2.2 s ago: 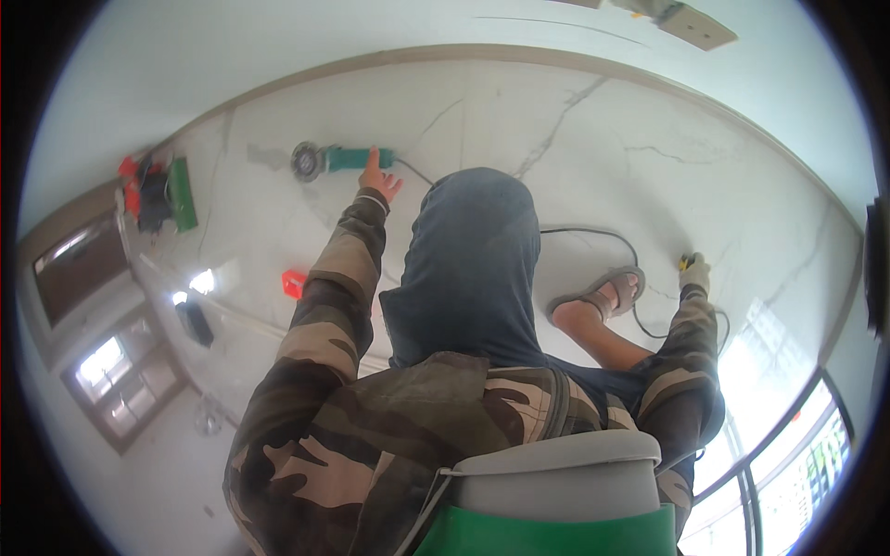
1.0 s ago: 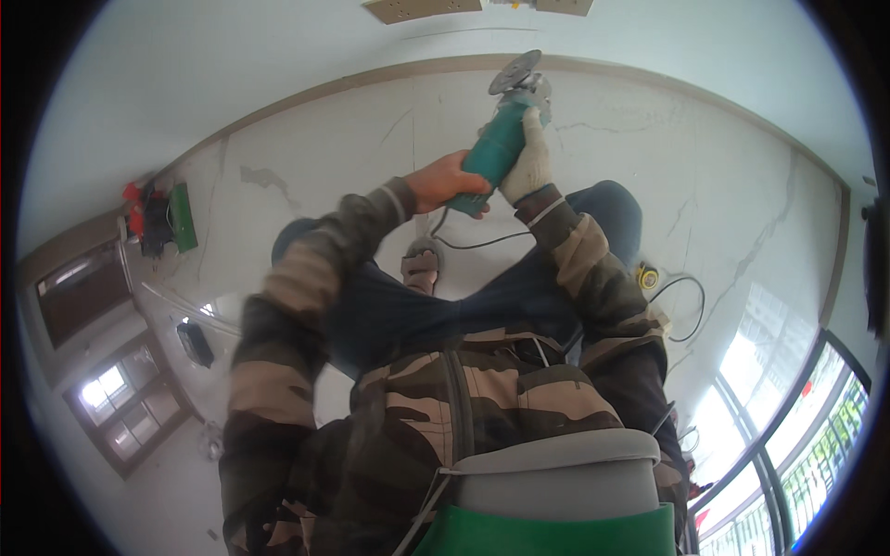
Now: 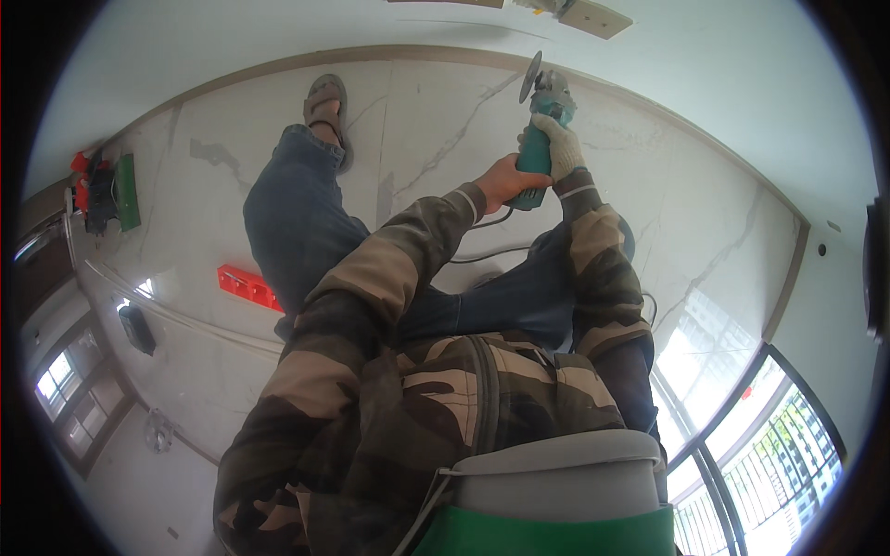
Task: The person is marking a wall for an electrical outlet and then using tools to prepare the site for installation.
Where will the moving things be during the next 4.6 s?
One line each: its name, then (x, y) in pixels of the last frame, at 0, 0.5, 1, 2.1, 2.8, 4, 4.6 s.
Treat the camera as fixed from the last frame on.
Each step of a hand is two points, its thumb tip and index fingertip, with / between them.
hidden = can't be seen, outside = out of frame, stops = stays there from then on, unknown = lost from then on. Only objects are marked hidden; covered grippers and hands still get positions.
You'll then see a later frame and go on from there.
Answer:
teal angle grinder: (542, 136) (545, 135) (545, 132) (546, 121) (546, 119) (429, 126) (400, 104)
left hand: (551, 183)/(545, 174) (555, 169)/(550, 164) (557, 164)/(553, 163) (558, 155)/(555, 151) (559, 153)/(555, 148) (448, 159)/(450, 155) (414, 149)/(409, 135)
right hand: (539, 117)/(534, 122) (541, 114)/(537, 120) (542, 113)/(538, 117) (543, 101)/(539, 106) (544, 99)/(539, 105) (420, 110)/(422, 114) (388, 89)/(391, 94)

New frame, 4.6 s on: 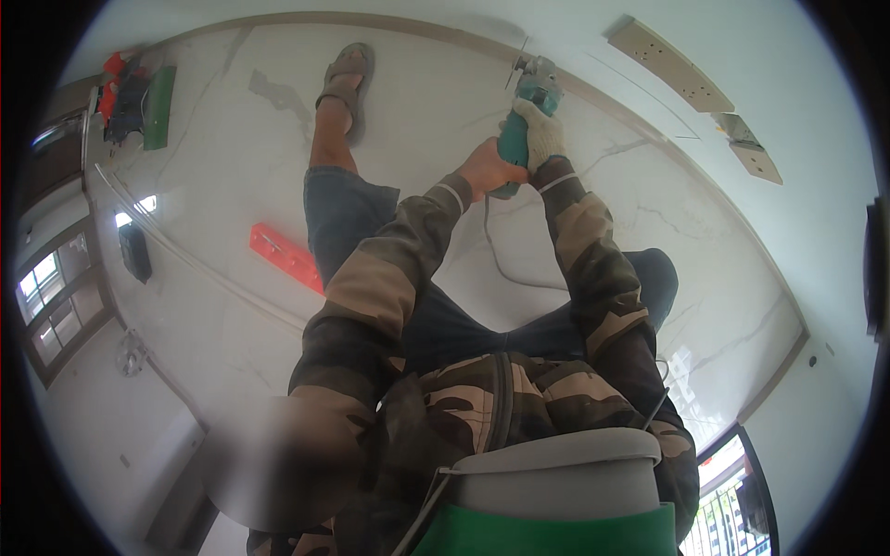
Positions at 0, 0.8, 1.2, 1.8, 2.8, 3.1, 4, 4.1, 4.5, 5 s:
teal angle grinder: (524, 122) (525, 116) (525, 113) (526, 111) (593, 194) (625, 189) (635, 178) (636, 176) (635, 172) (629, 164)
left hand: (526, 177)/(519, 156) (528, 168)/(519, 146) (528, 166)/(520, 143) (528, 164)/(521, 143) (584, 248)/(588, 230) (604, 254)/(597, 217) (611, 235)/(608, 206) (612, 234)/(608, 205) (613, 231)/(609, 200) (608, 226)/(603, 194)
right hand: (520, 103)/(517, 106) (521, 96)/(519, 98) (522, 93)/(519, 96) (522, 92)/(521, 94) (596, 181)/(583, 178) (618, 182)/(617, 179) (629, 167)/(626, 167) (629, 166)/(626, 166) (629, 161)/(627, 162) (623, 154)/(623, 153)

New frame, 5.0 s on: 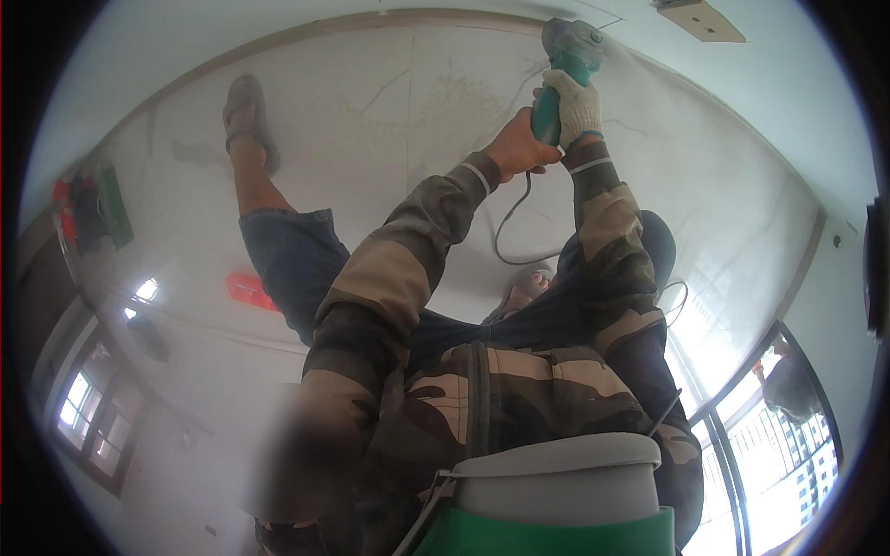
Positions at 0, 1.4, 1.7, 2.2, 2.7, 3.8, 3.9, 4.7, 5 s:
teal angle grinder: (563, 82) (527, 73) (519, 72) (505, 70) (490, 69) (464, 64) (463, 64) (442, 62) (435, 61)
left hand: (561, 157)/(548, 123) (531, 151)/(516, 119) (526, 151)/(510, 119) (517, 149)/(501, 117) (507, 147)/(489, 116) (485, 141)/(468, 114) (485, 141)/(468, 114) (466, 138)/(450, 112) (463, 136)/(445, 109)
right hand: (550, 73)/(552, 72) (512, 69)/(514, 68) (502, 69)/(505, 67) (488, 69)/(494, 65) (475, 70)/(480, 64) (446, 68)/(452, 65) (445, 68)/(452, 64) (423, 68)/(432, 67) (416, 68)/(426, 67)

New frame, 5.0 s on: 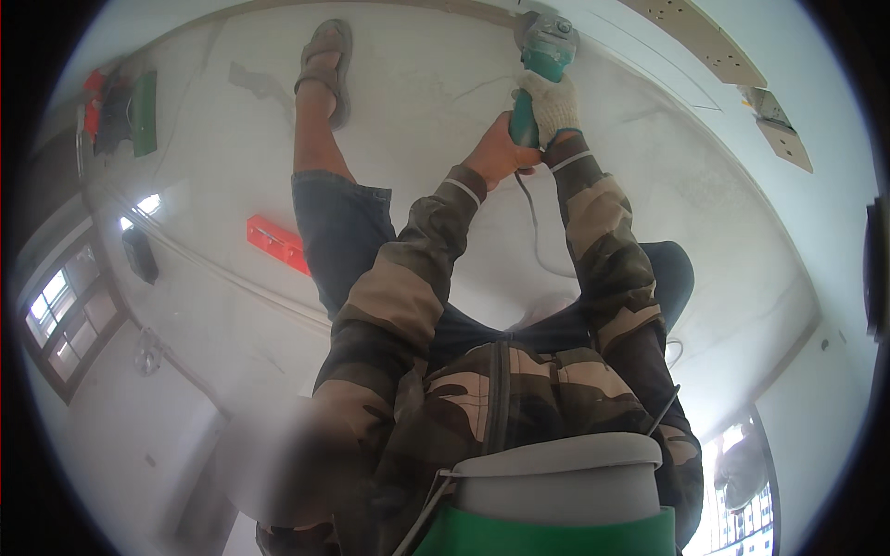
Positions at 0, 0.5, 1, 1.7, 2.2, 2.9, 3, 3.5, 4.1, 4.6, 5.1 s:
teal angle grinder: (540, 75) (533, 70) (534, 72) (657, 156) (661, 141) (646, 124) (644, 122) (629, 110) (611, 99) (591, 88) (577, 78)
left hand: (545, 155)/(530, 122) (540, 151)/(527, 119) (543, 154)/(528, 122) (629, 239)/(623, 194) (636, 223)/(629, 179) (627, 213)/(617, 168) (625, 211)/(615, 167) (615, 203)/(604, 158) (600, 196)/(587, 152) (586, 184)/(571, 142) (576, 177)/(561, 134)
right hand: (521, 75)/(527, 77) (515, 72)/(522, 70) (516, 75)/(523, 74) (647, 150)/(647, 144) (650, 133)/(647, 130) (635, 118)/(633, 114) (631, 116)/(631, 112) (615, 104)/(616, 100) (595, 96)/(594, 93) (573, 86)/(574, 82) (560, 77)/(563, 72)

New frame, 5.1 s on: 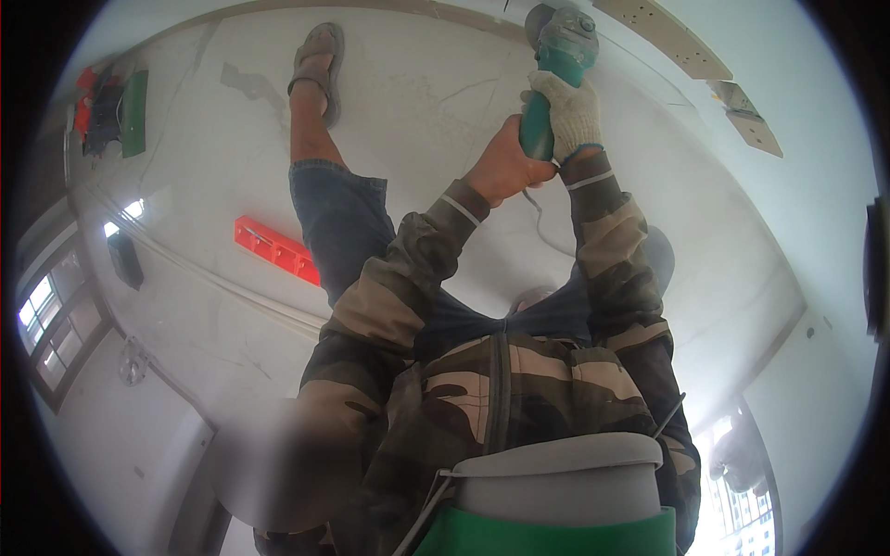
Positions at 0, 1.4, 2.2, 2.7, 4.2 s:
teal angle grinder: (555, 78) (532, 65) (606, 181) (620, 204) (651, 171)
left hand: (554, 169)/(540, 131) (543, 153)/(527, 117) (573, 254)/(560, 209) (617, 259)/(606, 242) (656, 215)/(645, 201)
right hand: (539, 77)/(541, 73) (513, 63)/(518, 58) (603, 174)/(599, 167) (629, 186)/(611, 176) (659, 148)/(649, 146)

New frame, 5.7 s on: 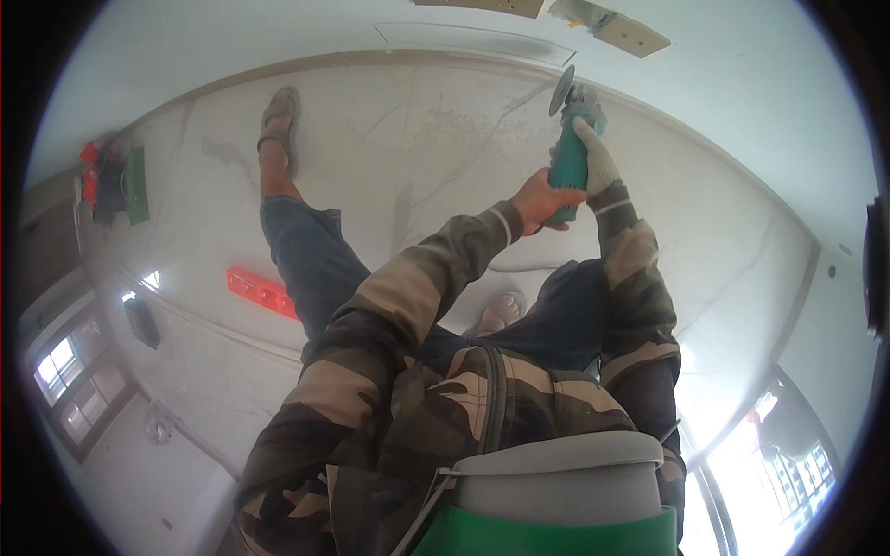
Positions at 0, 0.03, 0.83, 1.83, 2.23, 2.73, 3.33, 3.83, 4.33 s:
teal angle grinder: (572, 147) (571, 151) (429, 165) (265, 164) (263, 174) (268, 174) (268, 172) (268, 174) (276, 169)
left hand: (586, 191)/(575, 181) (584, 197)/(573, 186) (457, 180)/(455, 183) (292, 171)/(287, 176) (294, 179)/(289, 188) (299, 179)/(295, 192) (302, 181)/(303, 193) (309, 184)/(306, 193) (333, 193)/(330, 198)
right hand: (580, 120)/(567, 128) (582, 124)/(565, 131) (497, 170)/(488, 166) (623, 322)/(622, 308) (623, 343)/(625, 331) (597, 350)/(599, 337) (587, 337)/(590, 323) (590, 340)/(593, 328) (595, 333)/(609, 314)

